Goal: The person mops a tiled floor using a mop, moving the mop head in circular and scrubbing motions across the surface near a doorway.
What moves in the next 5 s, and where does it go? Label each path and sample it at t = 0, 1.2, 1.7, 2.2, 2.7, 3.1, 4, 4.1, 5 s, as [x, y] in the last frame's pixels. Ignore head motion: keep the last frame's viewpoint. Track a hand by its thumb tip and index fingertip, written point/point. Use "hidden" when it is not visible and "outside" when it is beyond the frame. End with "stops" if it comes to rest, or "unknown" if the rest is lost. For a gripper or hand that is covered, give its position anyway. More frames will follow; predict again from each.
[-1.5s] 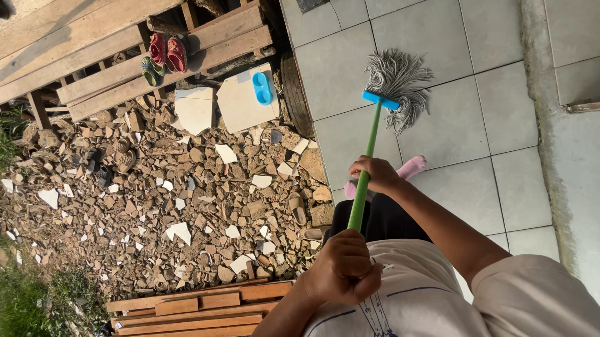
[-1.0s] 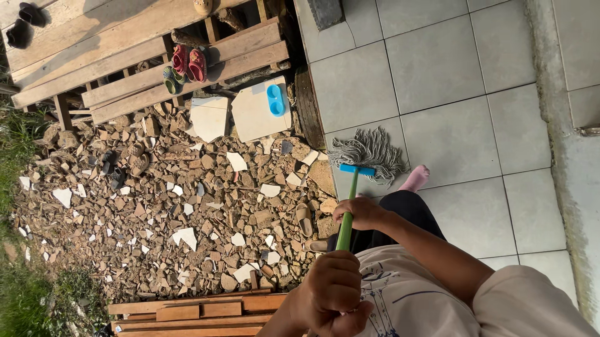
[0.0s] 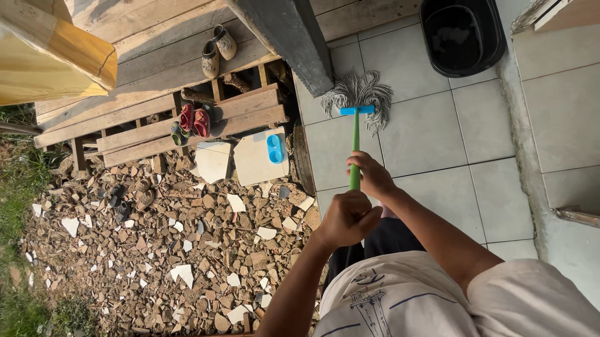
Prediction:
string mop with green handle: [356, 135] [345, 119] [394, 133] [364, 103] [342, 105] [337, 157] [336, 140] [338, 136] [294, 147]
left hand: [375, 212]/[358, 221] [335, 202]/[311, 201] [356, 183]/[336, 186] [356, 172]/[339, 186] [361, 181]/[351, 199] [348, 231]/[332, 247] [301, 212]/[287, 214] [301, 200]/[286, 205] [242, 245]/[223, 243]
right hand: [349, 173]/[350, 162] [340, 152]/[345, 146] [369, 152]/[376, 154] [346, 141]/[349, 140] [336, 149]/[336, 149] [328, 196]/[329, 196] [326, 163]/[330, 160] [326, 160]/[330, 158] [284, 181]/[292, 182]

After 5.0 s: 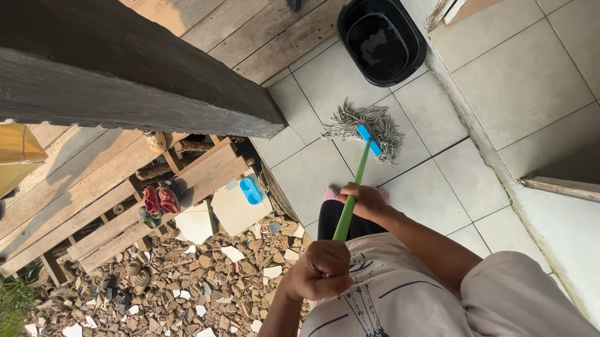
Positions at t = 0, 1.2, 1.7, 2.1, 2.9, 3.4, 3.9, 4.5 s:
string mop with green handle: [362, 166] [391, 211] [391, 163] [412, 212] [408, 217] [407, 160] [429, 173] [372, 166]
left hand: [350, 282]/[326, 281] [427, 317]/[413, 325] [421, 269]/[413, 285] [445, 306]/[431, 320] [423, 316]/[407, 332] [423, 271]/[409, 281] [420, 267]/[393, 268] [370, 274]/[347, 288]
right hand: [339, 198]/[346, 198] [374, 243]/[366, 232] [377, 196]/[374, 194] [393, 235]/[392, 236] [391, 238]/[388, 238] [395, 189]/[390, 189] [403, 194]/[405, 191] [349, 205]/[349, 198]

